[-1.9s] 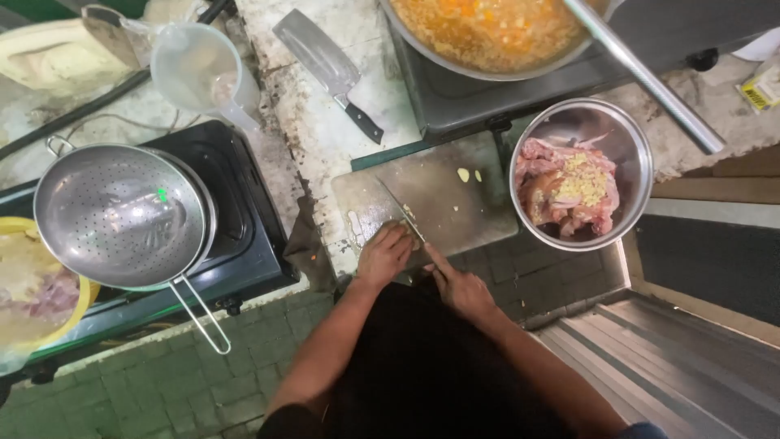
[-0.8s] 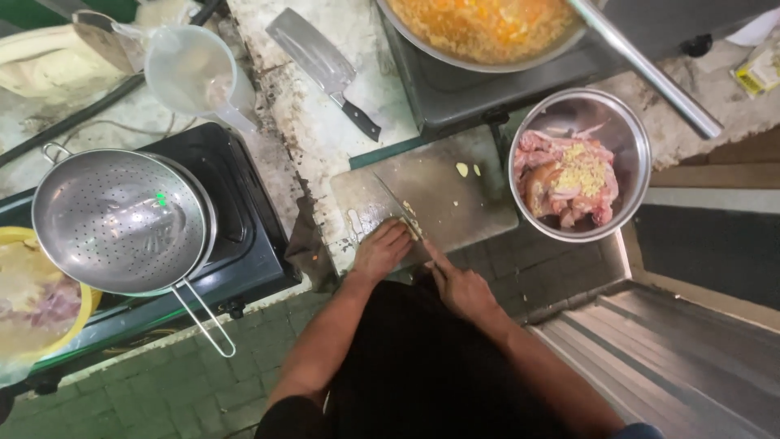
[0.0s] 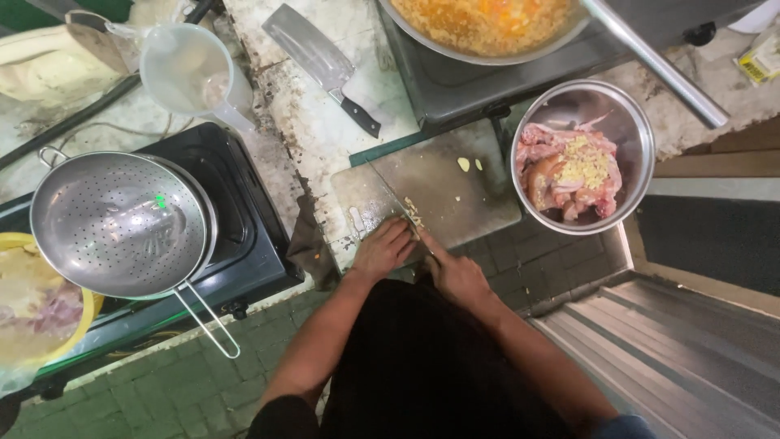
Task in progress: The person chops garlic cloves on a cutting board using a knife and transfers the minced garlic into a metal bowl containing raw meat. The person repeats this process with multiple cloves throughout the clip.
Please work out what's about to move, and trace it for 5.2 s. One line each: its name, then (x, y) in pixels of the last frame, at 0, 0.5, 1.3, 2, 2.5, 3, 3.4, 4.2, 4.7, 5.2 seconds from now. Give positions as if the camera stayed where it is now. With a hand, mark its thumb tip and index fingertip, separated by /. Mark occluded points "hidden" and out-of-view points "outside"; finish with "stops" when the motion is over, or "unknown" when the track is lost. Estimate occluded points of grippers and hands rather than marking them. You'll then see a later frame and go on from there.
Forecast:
left hand: (417, 242)/(412, 234) (414, 241)/(410, 237) (413, 242)/(411, 236) (411, 242)/(411, 239) (413, 242)/(412, 239) (410, 244)/(409, 239) (408, 245)/(407, 238) (410, 245)/(408, 240) (401, 245)/(399, 237) (400, 239)/(401, 233)
right hand: (428, 262)/(420, 230) (426, 259)/(418, 230) (434, 274)/(426, 240) (427, 273)/(421, 239) (426, 274)/(420, 240) (416, 271)/(411, 237) (423, 270)/(416, 234) (425, 257)/(418, 225) (416, 266)/(410, 229) (410, 271)/(402, 229)

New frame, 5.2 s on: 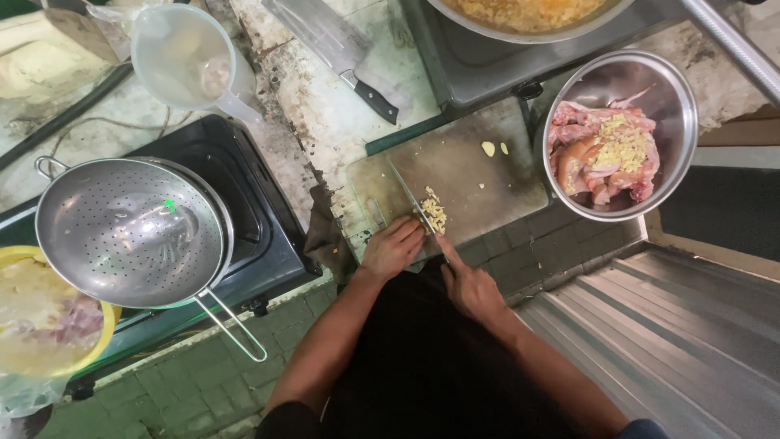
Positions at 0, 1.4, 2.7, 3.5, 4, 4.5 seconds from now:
right hand: (440, 271)/(432, 228) (436, 265)/(430, 227) (435, 263)/(430, 226) (430, 259)/(424, 221) (431, 268)/(426, 229) (426, 268)/(421, 232)

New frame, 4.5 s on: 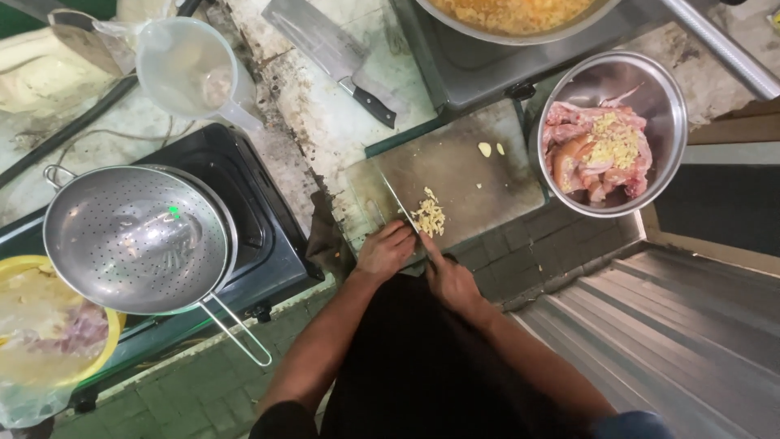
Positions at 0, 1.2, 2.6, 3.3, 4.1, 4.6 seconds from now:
left hand: (416, 239)/(416, 239) (407, 237)/(409, 234) (401, 237)/(402, 235) (409, 227)/(411, 221) (410, 226)/(414, 218) (407, 232)/(408, 227)
right hand: (427, 267)/(421, 231) (424, 266)/(417, 231) (413, 270)/(408, 232) (446, 254)/(435, 224) (435, 259)/(425, 221) (422, 256)/(416, 221)

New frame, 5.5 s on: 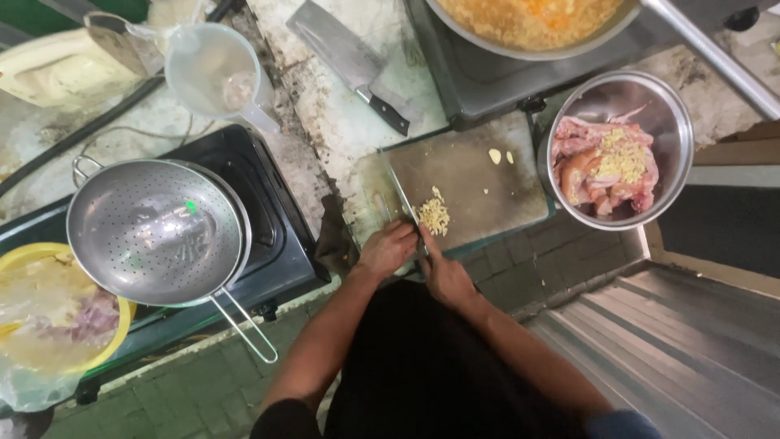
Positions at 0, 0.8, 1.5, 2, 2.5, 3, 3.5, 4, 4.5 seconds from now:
chef's knife with dark handle: (414, 216) (429, 208) (418, 200) (420, 206) (438, 199) (427, 196) (420, 204) (438, 197) (433, 209)
left hand: (420, 243)/(415, 240) (422, 223)/(423, 210) (423, 230)/(424, 222) (423, 231)/(422, 227) (415, 211)/(415, 198) (424, 218)/(426, 214) (419, 225)/(420, 212) (424, 216)/(426, 204) (427, 218)/(429, 213)
right hand: (422, 261)/(422, 224) (448, 251)/(441, 221) (433, 250)/(431, 213) (430, 256)/(430, 219) (462, 247)/(456, 218) (446, 246)/(443, 206) (430, 254)/(429, 215) (458, 239)/(452, 203) (447, 252)/(444, 216)

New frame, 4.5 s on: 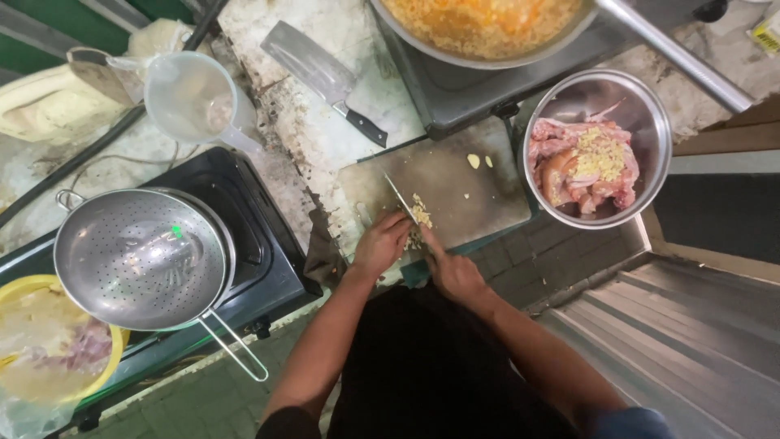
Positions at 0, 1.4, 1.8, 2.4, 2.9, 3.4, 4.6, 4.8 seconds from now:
chef's knife with dark handle: (413, 219) (407, 214) (426, 219) (513, 253) (461, 236) (418, 231) (763, 216) (743, 210)
pile of minced garlic: (418, 222) (419, 219) (423, 219) (428, 220) (426, 215) (412, 219) (595, 187) (592, 169)
left hand: (409, 228)/(411, 223) (411, 234)/(414, 213) (455, 237)/(467, 226) (435, 212)/(429, 192) (436, 206)/(418, 184) (428, 202)/(408, 183) (688, 173)/(672, 165) (686, 153)/(645, 146)
right hand: (429, 261)/(424, 226) (435, 267)/(451, 223) (457, 274)/(473, 240) (552, 305)/(552, 275) (493, 276)/(486, 261) (441, 279)/(437, 260) (748, 283)/(746, 260) (731, 275)/(732, 252)

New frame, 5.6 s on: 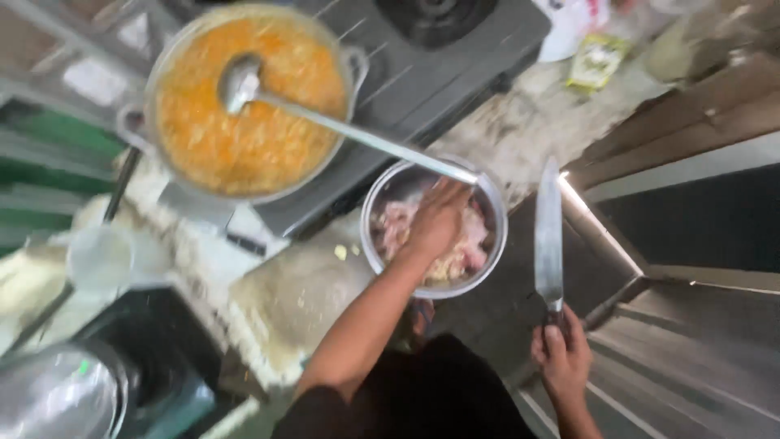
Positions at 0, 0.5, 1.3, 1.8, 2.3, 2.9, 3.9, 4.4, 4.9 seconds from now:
chef's knife with dark handle: (550, 254) (449, 305) (338, 324) (346, 317) (340, 313) (344, 312) (397, 328) (363, 312) (356, 328)
larger peeled garlic clove: (340, 252) (339, 249) (248, 293) hidden hidden (168, 379) (168, 379) (168, 379) hidden
smaller peeled garlic clove: (356, 250) (356, 250) (356, 250) (356, 250) (356, 250) (356, 250) (353, 248) (322, 312) hidden
left hand: (454, 211)/(474, 185) (337, 261)/(345, 251) (269, 297)/(274, 290) (339, 267)/(338, 247) (343, 267)/(342, 247) (289, 331)/(288, 320) (354, 264)/(360, 256) (317, 319)/(323, 316) (315, 284)/(306, 258)
right hand: (551, 327)/(559, 307) (488, 366)/(482, 339) (365, 344)/(366, 342) (376, 334)/(374, 335) (371, 328)/(371, 331) (376, 332)/(378, 346) (422, 372)/(421, 381) (395, 344)/(398, 343) (389, 347)/(395, 354)

